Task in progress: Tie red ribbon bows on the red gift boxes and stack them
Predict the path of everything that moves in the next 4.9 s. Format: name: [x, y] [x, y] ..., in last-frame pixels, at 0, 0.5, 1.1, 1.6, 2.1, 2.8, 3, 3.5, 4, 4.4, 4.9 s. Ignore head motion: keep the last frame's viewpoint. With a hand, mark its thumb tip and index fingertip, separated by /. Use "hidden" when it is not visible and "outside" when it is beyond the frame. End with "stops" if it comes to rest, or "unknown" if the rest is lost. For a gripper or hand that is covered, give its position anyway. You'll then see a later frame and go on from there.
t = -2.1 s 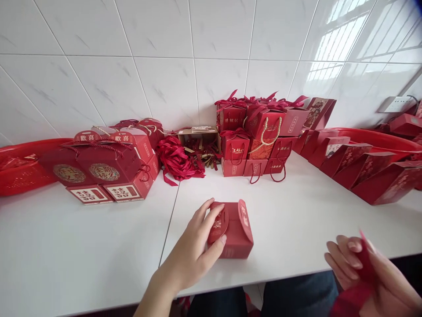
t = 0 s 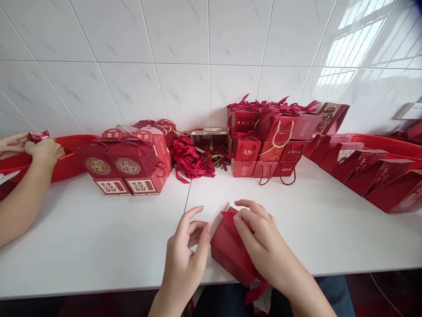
pale red gift box with lettered flaps: [232, 248] [235, 255] [236, 258] [243, 252] [244, 252] [242, 245] [244, 244] [244, 244] [244, 244] [244, 244] [249, 253]
red satin ribbon: [245, 251] [223, 224] [225, 220] [240, 235] [246, 241] [242, 232] [241, 229] [241, 229] [243, 229] [245, 225] [251, 226]
left hand: [210, 225]/[205, 211] [215, 226]/[211, 226] [226, 216]/[218, 238] [180, 223]/[177, 225] [229, 229]/[221, 241] [218, 227]/[211, 243] [194, 229]/[194, 226] [207, 249]/[208, 232] [185, 224]/[186, 214] [169, 209]/[169, 204] [202, 156]/[210, 158]
right hand: [237, 216]/[234, 231] [229, 222]/[224, 234] [227, 226]/[222, 238] [280, 234]/[274, 228] [265, 235]/[278, 259] [272, 223]/[283, 240] [297, 227]/[297, 230] [277, 249]/[267, 238] [294, 244]/[296, 246] [314, 223]/[318, 224] [312, 161]/[313, 162]

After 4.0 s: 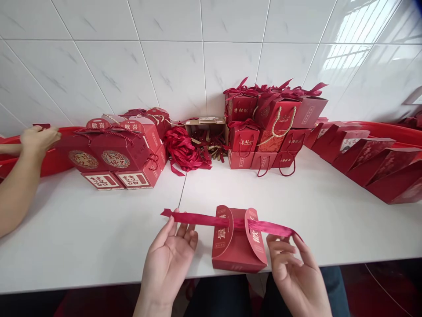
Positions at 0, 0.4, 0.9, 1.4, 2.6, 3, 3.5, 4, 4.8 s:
pale red gift box with lettered flaps: [238, 240] [238, 240] [240, 254] [248, 266] [230, 231] [230, 231] [230, 231] [230, 231] [229, 225]
red satin ribbon: [237, 224] [238, 222] [241, 227] [253, 239] [232, 194] [230, 189] [231, 213] stops
left hand: [176, 219]/[176, 209] [155, 206]/[154, 201] [183, 147]/[192, 149] [204, 111]/[221, 116] [235, 170]/[229, 133] [220, 156]/[216, 121] [156, 206]/[158, 188] [212, 208]/[212, 196] [220, 212]/[208, 215]
right hand: [290, 238]/[292, 240] [313, 218]/[317, 219] [317, 151]/[317, 153] [332, 131]/[322, 147] [250, 170]/[232, 172] [258, 178]/[236, 170] [315, 211]/[324, 225] [262, 205]/[258, 209] [247, 212]/[263, 210]

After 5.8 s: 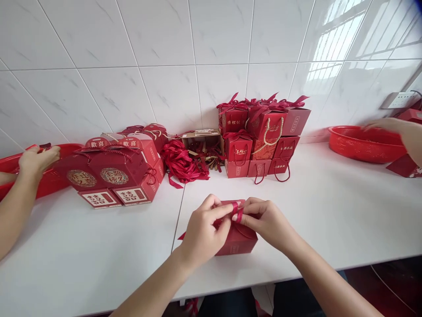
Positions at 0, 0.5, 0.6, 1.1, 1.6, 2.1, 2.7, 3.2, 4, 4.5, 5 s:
pale red gift box with lettered flaps: [236, 231] [237, 232] [236, 232] [237, 231] [232, 229] [225, 222] [229, 219] [226, 121] [240, 124] stops
red satin ribbon: [237, 213] [240, 208] [240, 209] [235, 210] [231, 210] [225, 207] [227, 203] [219, 99] [237, 109] stops
red gift box with gold emblem and cord handles: [121, 168] [121, 168] [121, 168] [121, 168] [121, 168] [121, 168] [121, 168] [121, 168] [121, 168] [117, 168] [191, 196]
left hand: [227, 213]/[238, 211] [229, 217]/[245, 212] [231, 215]/[244, 216] [222, 207]/[229, 210] [221, 200]/[218, 213] [211, 197]/[206, 199] [223, 244]/[213, 208] [227, 128]/[206, 106] [196, 156]/[186, 133] [135, 172]/[92, 159] [184, 214]/[173, 184]
right hand: [232, 214]/[237, 225] [242, 216]/[249, 215] [243, 217]/[251, 214] [247, 217]/[252, 216] [249, 207]/[251, 211] [249, 215]/[252, 219] [263, 214]/[260, 216] [278, 228]/[273, 229] [285, 225]/[280, 230] [285, 230]/[278, 230] [283, 235]/[280, 231]

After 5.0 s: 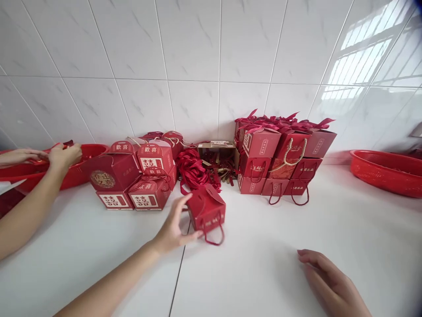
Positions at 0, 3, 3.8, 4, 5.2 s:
red gift box with gold emblem and cord handles: [206, 210] [252, 266] [274, 296] [273, 293] [272, 304]
left hand: [199, 229]/[191, 195] [243, 260]/[241, 229] [270, 290]/[283, 275] [267, 287]/[284, 278] [263, 267]/[269, 252]

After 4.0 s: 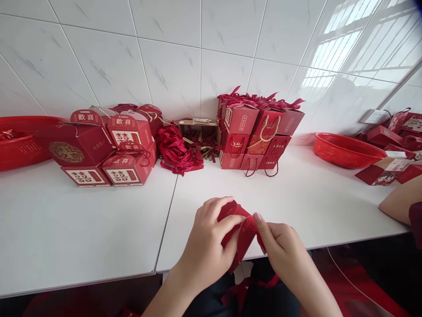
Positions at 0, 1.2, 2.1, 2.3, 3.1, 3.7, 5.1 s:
red gift box with gold emblem and cord handles: [237, 231] [235, 235] [230, 235] [230, 236] [234, 228] [232, 229] [233, 232]
red satin ribbon: [261, 244] [253, 236] [222, 210] [219, 207] [245, 215] [233, 219] [234, 212]
left hand: [233, 228]/[246, 220] [231, 214]/[236, 203] [214, 208]/[214, 202] [217, 197]/[217, 206] [224, 211]/[221, 205] [211, 212]/[197, 228] [169, 187]/[167, 193]
right hand: [251, 217]/[272, 248] [261, 203]/[257, 211] [227, 210]/[227, 220] [226, 209]/[225, 218] [253, 217]/[255, 220] [259, 215]/[263, 222] [301, 197]/[294, 196]

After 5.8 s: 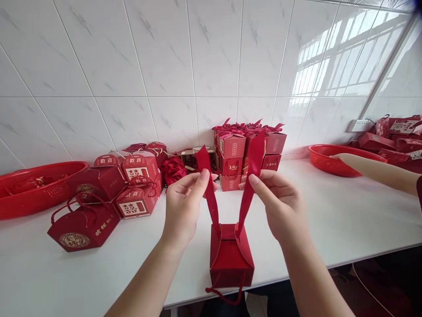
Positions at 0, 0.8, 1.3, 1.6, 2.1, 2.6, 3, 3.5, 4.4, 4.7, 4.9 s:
red satin ribbon: [228, 225] [240, 196] [231, 209] [231, 206] [236, 206] [236, 209] [228, 207] [233, 232] [234, 241] [230, 241] [233, 238]
left hand: [207, 172]/[214, 178] [236, 192]/[236, 205] [221, 197]/[223, 203] [222, 197]/[222, 215] [210, 222]/[215, 205] [225, 212]/[225, 199] [213, 199]/[227, 222] [162, 232]/[172, 234] [217, 234]/[208, 244] [208, 249]/[206, 255] [218, 246]/[217, 256]
right hand: [251, 179]/[250, 176] [240, 195]/[238, 197] [247, 208]/[236, 211] [250, 208]/[235, 208] [263, 207]/[255, 202] [256, 208]/[247, 205] [250, 213]/[236, 213] [307, 227]/[307, 227] [256, 230]/[265, 234] [264, 245]/[270, 259] [258, 227]/[258, 234]

